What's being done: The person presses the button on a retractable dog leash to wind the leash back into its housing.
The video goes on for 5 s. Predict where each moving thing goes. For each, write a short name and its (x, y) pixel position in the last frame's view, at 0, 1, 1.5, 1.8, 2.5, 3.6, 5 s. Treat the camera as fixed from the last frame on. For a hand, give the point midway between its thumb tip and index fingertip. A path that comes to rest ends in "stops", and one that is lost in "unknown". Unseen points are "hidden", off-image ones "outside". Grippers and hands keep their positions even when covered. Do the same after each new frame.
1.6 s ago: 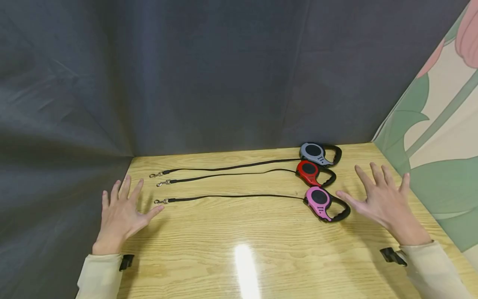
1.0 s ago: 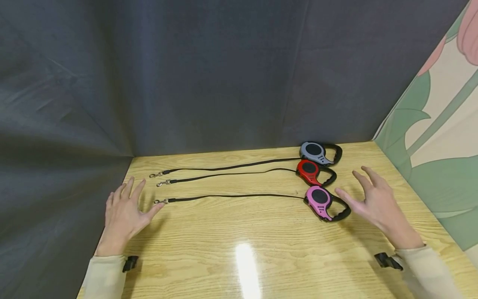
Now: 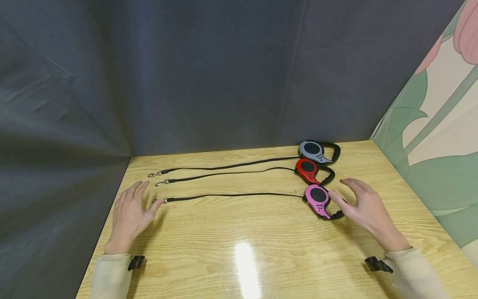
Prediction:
pink retractable dog leash: (321, 200) (321, 200) (322, 200) (321, 200) (321, 201) (319, 193) (332, 194)
left hand: (161, 191) (166, 196) (170, 198) (172, 198) (174, 201) (170, 211) (163, 202)
right hand: (341, 188) (330, 200) (327, 207) (326, 210) (328, 217) (333, 200) (347, 195)

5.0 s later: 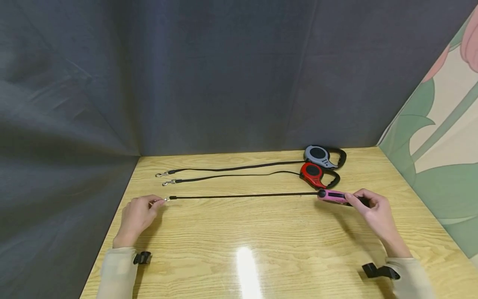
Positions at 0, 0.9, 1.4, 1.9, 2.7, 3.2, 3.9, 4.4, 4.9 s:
pink retractable dog leash: (338, 198) (347, 195) (343, 196) (338, 199) (334, 201) (330, 201) (329, 201) stops
left hand: (169, 201) (171, 195) (173, 195) (173, 197) (174, 198) (175, 199) (177, 200) stops
right hand: (353, 199) (364, 198) (358, 197) (353, 200) (349, 201) (345, 202) (344, 202) stops

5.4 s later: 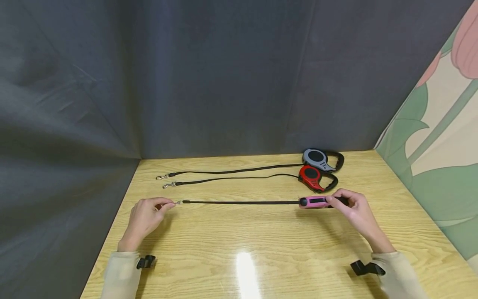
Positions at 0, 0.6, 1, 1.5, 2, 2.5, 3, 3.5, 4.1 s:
pink retractable dog leash: (320, 202) (317, 202) (314, 202) (312, 200) (309, 200) (307, 200) (303, 201) stops
left hand: (180, 204) (181, 205) (182, 206) (183, 205) (184, 206) (185, 205) (189, 208) (191, 211) (194, 214)
right hand: (334, 202) (332, 201) (328, 201) (326, 200) (323, 198) (321, 199) (317, 200) stops

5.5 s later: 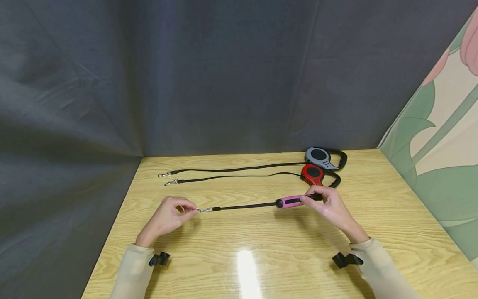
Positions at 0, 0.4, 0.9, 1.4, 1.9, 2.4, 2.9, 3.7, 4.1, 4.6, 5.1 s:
pink retractable dog leash: (294, 201) (292, 201) (291, 202) (288, 203) (285, 203) (281, 206) (277, 208) (272, 210) (270, 210) (268, 209) (260, 212)
left hand: (203, 212) (205, 214) (207, 214) (210, 214) (214, 217) (220, 217) (225, 218) (235, 219) (235, 218) (235, 214) (247, 210)
right hand: (308, 200) (306, 201) (305, 201) (301, 202) (298, 203) (294, 205) (290, 208) (284, 211) (283, 211) (280, 209) (271, 208)

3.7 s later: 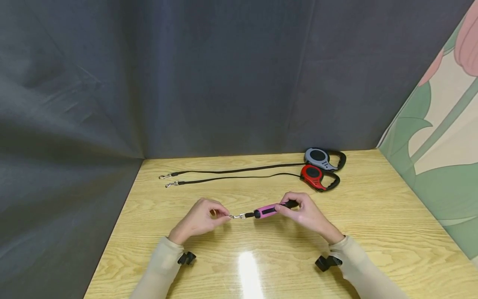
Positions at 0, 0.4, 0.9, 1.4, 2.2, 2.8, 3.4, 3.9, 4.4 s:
pink retractable dog leash: (271, 210) (270, 210) (267, 209) (260, 212) (246, 212) (239, 213) (237, 218) stops
left hand: (235, 219) (235, 218) (235, 214) (246, 210) (241, 211) (234, 209) (236, 220) (234, 220) (221, 210)
right hand: (284, 210) (282, 211) (279, 209) (270, 208) (264, 204) (260, 211) (256, 218) (257, 219) (274, 214)

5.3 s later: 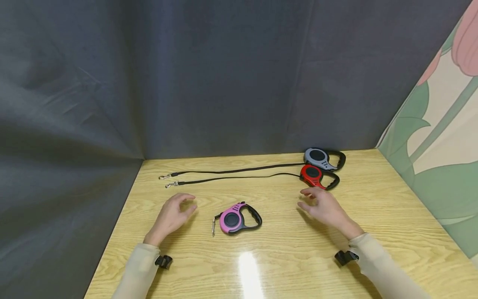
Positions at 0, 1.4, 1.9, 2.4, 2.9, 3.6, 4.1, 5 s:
red retractable dog leash: (315, 177) (315, 177) (316, 177) (317, 179) (317, 178) (317, 175) (321, 176) (331, 186)
left hand: (201, 202) (182, 187) (181, 188) (177, 190) (176, 193) (176, 200) (178, 201) (171, 197)
right hand: (305, 198) (328, 191) (325, 193) (322, 194) (323, 189) (328, 182) (331, 180) (343, 181)

